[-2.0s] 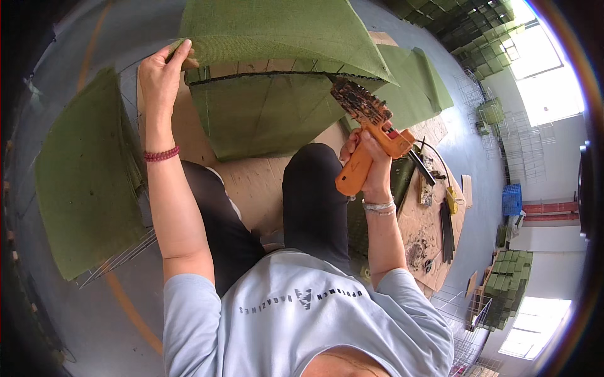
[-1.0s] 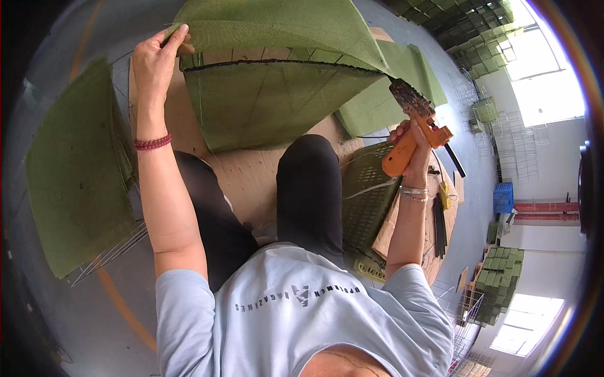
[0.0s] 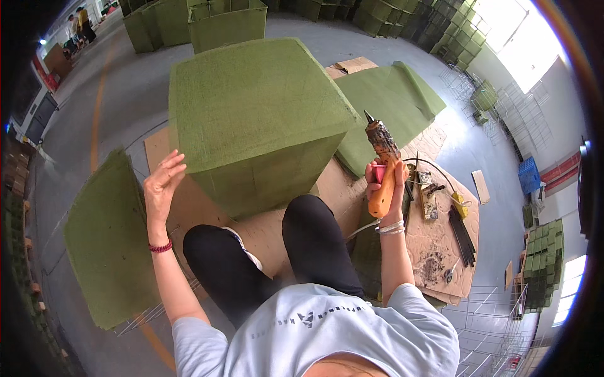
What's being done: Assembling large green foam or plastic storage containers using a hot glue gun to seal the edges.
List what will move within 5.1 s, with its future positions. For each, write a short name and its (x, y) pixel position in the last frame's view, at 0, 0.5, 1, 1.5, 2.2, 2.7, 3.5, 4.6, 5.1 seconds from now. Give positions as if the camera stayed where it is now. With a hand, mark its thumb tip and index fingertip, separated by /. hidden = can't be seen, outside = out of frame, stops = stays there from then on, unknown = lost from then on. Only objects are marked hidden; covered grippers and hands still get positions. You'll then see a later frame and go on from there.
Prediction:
orange hot glue gun: (384, 160) (370, 164) (366, 167) (359, 167) (365, 147) (364, 104) (378, 94) (375, 97) (380, 147)
green fabric-covered container: (257, 123) (257, 123) (257, 123) (257, 123) (255, 112) (256, 109) (264, 118) (253, 105) (264, 116)
left hand: (181, 173)/(186, 165) (172, 180)/(179, 167) (175, 180)/(180, 168) (168, 177)/(175, 163) (173, 73)/(175, 80) (163, 100)/(164, 103) (175, 111)/(170, 115) (172, 89)/(167, 100) (183, 104)/(180, 115)
right hand: (404, 164)/(379, 161) (387, 161)/(368, 160) (384, 166)/(367, 163) (378, 169)/(362, 166) (373, 158)/(364, 145) (377, 114)/(373, 108) (389, 93)/(374, 96) (380, 100)/(371, 105) (386, 145)/(378, 148)

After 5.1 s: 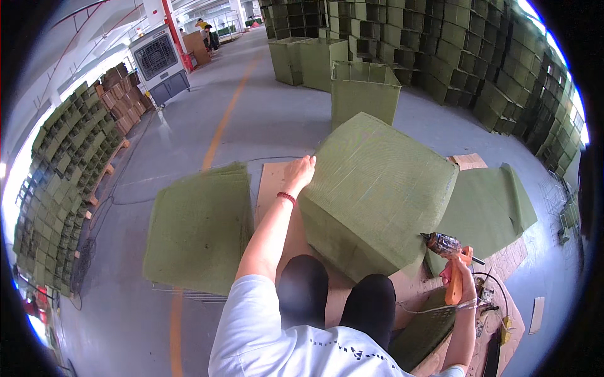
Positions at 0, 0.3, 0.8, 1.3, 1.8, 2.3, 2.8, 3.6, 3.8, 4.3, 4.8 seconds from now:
orange hot glue gun: (453, 258) (448, 264) (441, 285) (446, 273) (459, 236) (467, 202) (497, 287) (472, 329) (491, 306) stops
left hand: (315, 158)/(308, 165) (311, 151)/(305, 158) (309, 153)/(302, 158) (309, 153)/(302, 158) (308, 154)/(302, 160) (305, 156)/(299, 160) (299, 150)/(293, 150) (306, 154)/(299, 156) (306, 154)/(299, 157) stops
right hand: (461, 258)/(454, 258) (453, 264)/(445, 264) (443, 286)/(434, 285) (449, 275)/(440, 275) (460, 239)/(452, 239) (469, 200)/(462, 200) (502, 287)/(494, 283) (480, 314)/(478, 316) (461, 259)/(473, 237) (436, 199)/(453, 187) (439, 181)/(454, 178)

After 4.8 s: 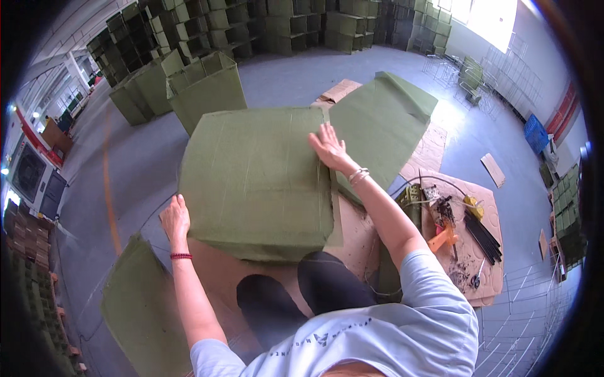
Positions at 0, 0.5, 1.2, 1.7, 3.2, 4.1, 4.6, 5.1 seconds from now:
green fabric-covered container: (257, 181) (259, 186) (260, 182) (262, 182) (263, 186) (260, 181) (244, 190) (261, 186)
left hand: (177, 198)/(174, 203) (185, 198)/(185, 206) (185, 198)/(184, 206) (181, 200)/(179, 205) (180, 216)/(183, 218) (196, 169)/(179, 172) (184, 192)/(166, 190) (189, 206)/(172, 202)
right hand: (308, 134)/(325, 119) (311, 103)/(332, 87) (315, 95)/(327, 87) (342, 115)/(348, 106) (335, 151)/(335, 137) (306, 243)/(304, 188) (319, 221)/(318, 168) (344, 160)/(354, 131)

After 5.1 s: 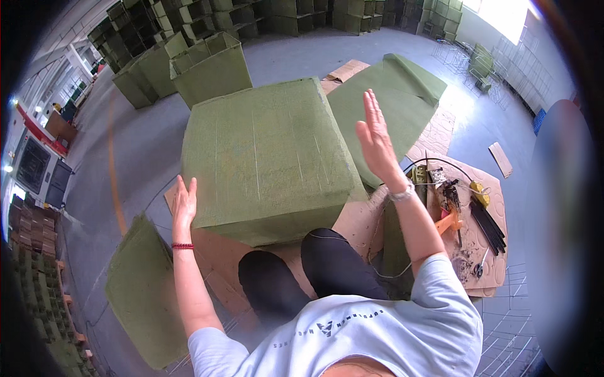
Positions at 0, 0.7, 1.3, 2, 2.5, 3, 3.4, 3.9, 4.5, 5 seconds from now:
orange hot glue gun: (450, 211) (450, 211) (450, 211) (450, 211) (450, 211) (450, 211) (450, 211) (450, 211) (455, 217) (466, 221)
green fabric-covered container: (266, 160) (266, 161) (271, 155) (265, 159) (266, 156) (269, 160) (272, 152) (272, 155) (291, 156) (274, 160)
left hand: (194, 179)/(177, 176) (193, 177)/(179, 178) (195, 178)/(182, 177) (196, 182)/(183, 180) (190, 181)/(186, 180) (190, 179)/(185, 182) (196, 174)/(189, 175) (234, 203)/(227, 182) (228, 195)/(228, 178) (220, 204)/(220, 187)
right hand: (349, 132)/(360, 104) (324, 130)/(342, 108) (305, 98)/(322, 76) (296, 90)/(311, 76) (345, 154)/(348, 141) (362, 181)/(371, 156) (363, 124)/(351, 120) (358, 134)/(354, 136) (446, 219)/(446, 225) (445, 221)/(446, 221)

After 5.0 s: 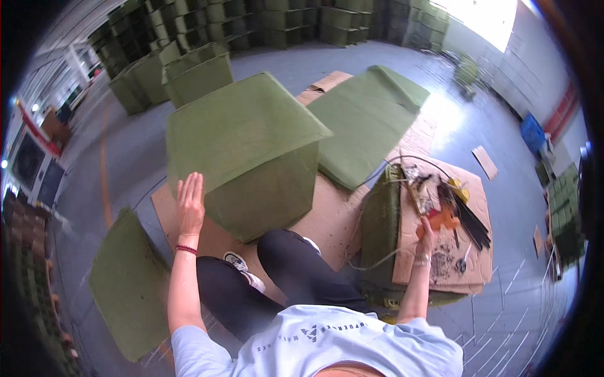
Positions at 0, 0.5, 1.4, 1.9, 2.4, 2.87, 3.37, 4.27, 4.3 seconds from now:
orange hot glue gun: (443, 214) (395, 171) (217, 215) (235, 213) stops
green fabric-covered container: (247, 153) (241, 156) (224, 154) (236, 151) (237, 149) (238, 149) (241, 149) stops
left hand: (197, 192)/(197, 175) (195, 191)/(195, 185) (194, 181)/(196, 179) (207, 179)/(210, 177) stops
right hand: (423, 218)/(425, 218) (397, 186)/(397, 173) (236, 235)/(234, 227) (250, 230)/(251, 223) (250, 228)/(250, 223) (250, 229)/(250, 224) (249, 233)/(250, 225) (245, 235)/(245, 229) (245, 235)/(246, 229)

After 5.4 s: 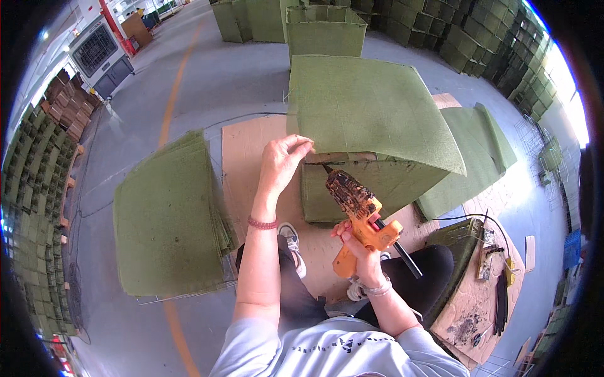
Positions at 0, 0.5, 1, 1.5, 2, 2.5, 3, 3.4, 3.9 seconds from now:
orange hot glue gun: (361, 214) (365, 215) (361, 213) (369, 213) (375, 214) (381, 213) (390, 212) (377, 212) (375, 213)
left hand: (308, 145)/(309, 146) (306, 145)/(308, 145) (299, 143)/(301, 142) (297, 140)/(299, 141) stops
right hand: (344, 234)/(349, 230) (346, 233)/(351, 228) (344, 231)/(349, 226) (348, 231)/(355, 223) (355, 230)/(360, 223) (362, 229)/(366, 224) (371, 229)/(373, 224) (357, 229)/(362, 224) (355, 230)/(360, 225)

